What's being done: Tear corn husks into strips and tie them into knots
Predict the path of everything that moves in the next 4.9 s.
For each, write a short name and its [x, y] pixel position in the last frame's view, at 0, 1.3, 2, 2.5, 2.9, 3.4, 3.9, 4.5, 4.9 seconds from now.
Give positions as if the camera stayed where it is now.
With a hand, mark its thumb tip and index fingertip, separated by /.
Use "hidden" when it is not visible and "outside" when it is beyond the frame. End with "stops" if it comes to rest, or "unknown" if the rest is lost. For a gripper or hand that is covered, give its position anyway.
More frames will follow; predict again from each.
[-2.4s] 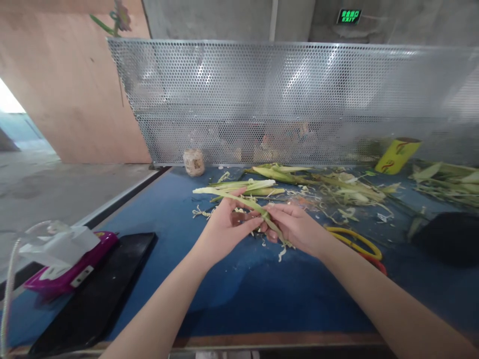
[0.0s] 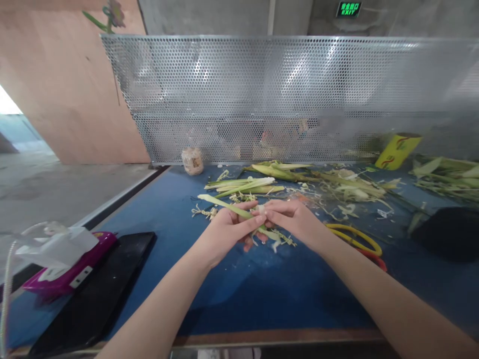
knotted pale green corn husk strip: [251, 216] [252, 218] [250, 210] [249, 210] [255, 210] [258, 210] [263, 205] [268, 193] [261, 205]
left hand: [267, 217]/[268, 208] [268, 226]/[267, 215] [265, 211]/[240, 180] [261, 209]/[244, 177] [264, 215]/[254, 190] [257, 223]/[252, 239] [264, 220]/[237, 177] [260, 218]/[255, 225] [265, 226]/[264, 202]
right hand: [262, 212]/[259, 224] [268, 237]/[253, 219] [256, 219]/[260, 225] [255, 221]/[261, 230] [260, 218]/[260, 221] [262, 221]/[266, 222] [269, 212]/[273, 218] [284, 202]/[278, 208] [276, 213]/[273, 218]

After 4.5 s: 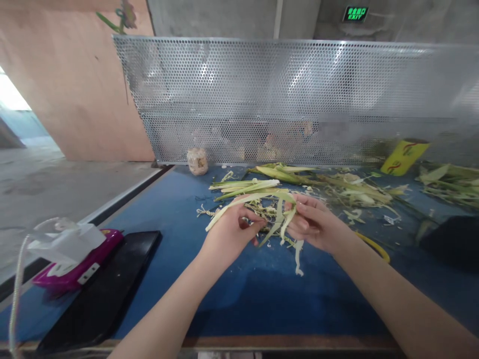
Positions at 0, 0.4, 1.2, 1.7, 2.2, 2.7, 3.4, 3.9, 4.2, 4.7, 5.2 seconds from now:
knotted pale green corn husk strip: [277, 195] [270, 207] [265, 206] [262, 213] [264, 214] [258, 211] [260, 211] [258, 218] [258, 218] [260, 213] [261, 212]
left hand: [268, 221]/[263, 227] [274, 228]/[273, 204] [246, 223]/[251, 191] [261, 223]/[264, 197] [269, 211]/[276, 223] [272, 217]/[272, 205] [262, 205]/[273, 224] [275, 223]/[276, 240] [273, 221]/[276, 237] [261, 204]/[259, 191] [273, 211]/[269, 191]
right hand: [294, 205]/[288, 211] [287, 216]/[282, 221] [276, 215]/[276, 216] [268, 221]/[263, 220] [270, 220]/[265, 231] [272, 216]/[264, 212] [278, 209]/[266, 202] [273, 219]/[265, 223] [275, 217]/[266, 219] [267, 214]/[270, 214] [266, 219]/[268, 229]

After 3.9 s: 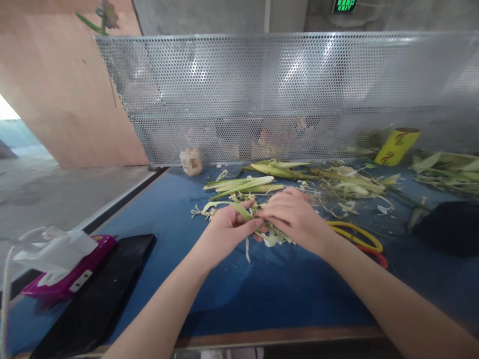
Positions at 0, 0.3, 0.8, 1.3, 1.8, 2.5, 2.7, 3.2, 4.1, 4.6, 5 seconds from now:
knotted pale green corn husk strip: [249, 216] [249, 216] [250, 211] [251, 209] [251, 208] [259, 207] [258, 207] [257, 208] [255, 210] stops
left hand: [265, 219]/[267, 237] [264, 218]/[267, 234] [250, 201]/[250, 189] [263, 208]/[260, 188] [260, 207]/[263, 188] [265, 224]/[262, 216] [268, 229]/[261, 226] [271, 237]/[270, 215] [255, 203]/[258, 199] [261, 208]/[260, 208] [263, 211]/[264, 215]
right hand: [264, 216]/[257, 220] [266, 214]/[258, 216] [258, 211]/[261, 211] [255, 217]/[258, 227] [256, 215]/[261, 234] [257, 220]/[259, 222] [257, 218]/[262, 224] [260, 211]/[263, 219] [260, 209]/[261, 230] [260, 211]/[262, 233] [259, 213]/[264, 233]

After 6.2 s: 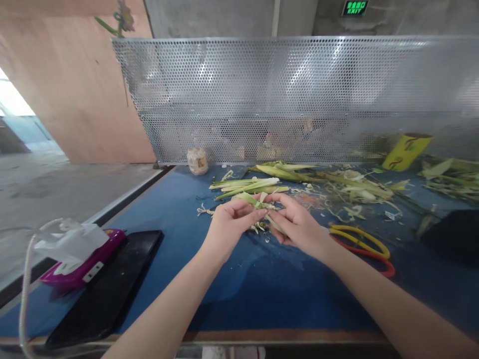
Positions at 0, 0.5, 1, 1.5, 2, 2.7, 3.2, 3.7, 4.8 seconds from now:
knotted pale green corn husk strip: [259, 204] [254, 201] [261, 209] [262, 214] [264, 211] [263, 205] [260, 212] [269, 212] [270, 212]
left hand: [269, 212]/[263, 215] [262, 204]/[260, 204] [262, 201]/[265, 213] [273, 216]/[272, 227] [266, 204]/[273, 214] [262, 208]/[267, 195] [259, 203]/[263, 212] [273, 225]/[270, 209] [275, 219]/[273, 212]
right hand: [267, 210]/[259, 201] [264, 217]/[256, 196] [271, 203]/[255, 208] [273, 202]/[264, 205] [272, 203]/[263, 204] [264, 217]/[268, 216] [262, 218]/[268, 225] [270, 205]/[266, 212] [271, 207]/[270, 221]

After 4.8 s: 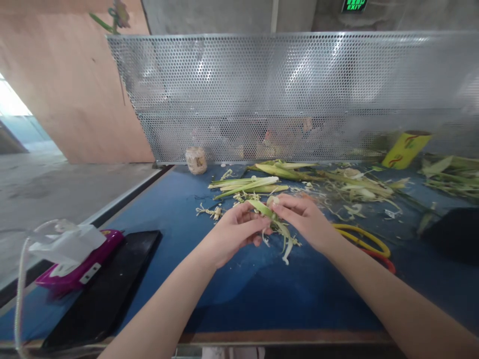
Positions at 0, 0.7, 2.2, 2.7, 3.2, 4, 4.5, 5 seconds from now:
knotted pale green corn husk strip: [269, 211] [263, 213] [252, 205] [254, 205] [256, 207] [258, 208] stops
left hand: [274, 219]/[272, 211] [270, 210]/[272, 205] [259, 203]/[249, 192] [262, 209]/[249, 190] [263, 213]/[248, 188] [265, 218]/[259, 199] stops
right hand: [270, 207]/[269, 220] [266, 211]/[256, 216] [266, 224]/[260, 222] [273, 213]/[269, 215] [267, 214]/[269, 214] [264, 212]/[268, 213] [265, 216]/[268, 222] [265, 212]/[269, 216]

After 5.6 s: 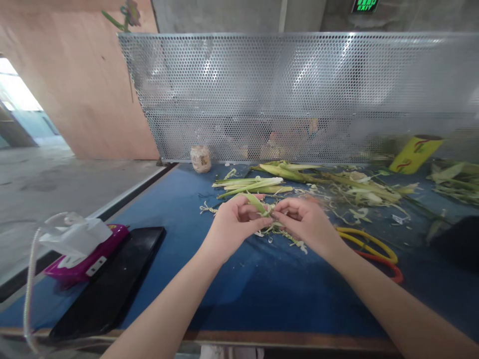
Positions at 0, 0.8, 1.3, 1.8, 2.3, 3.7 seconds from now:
knotted pale green corn husk strip: [264, 208] [259, 207] [258, 208] [260, 210] [272, 217] [268, 219]
left hand: [274, 219]/[268, 204] [266, 216]/[260, 201] [262, 219]/[260, 202] [262, 219]/[261, 207] [276, 236]/[277, 222] [275, 231]/[272, 223]
right hand: [271, 213]/[273, 216] [277, 220]/[272, 220] [278, 229]/[269, 218] [281, 232]/[293, 240] [283, 210]/[289, 220] [300, 210]/[302, 220]

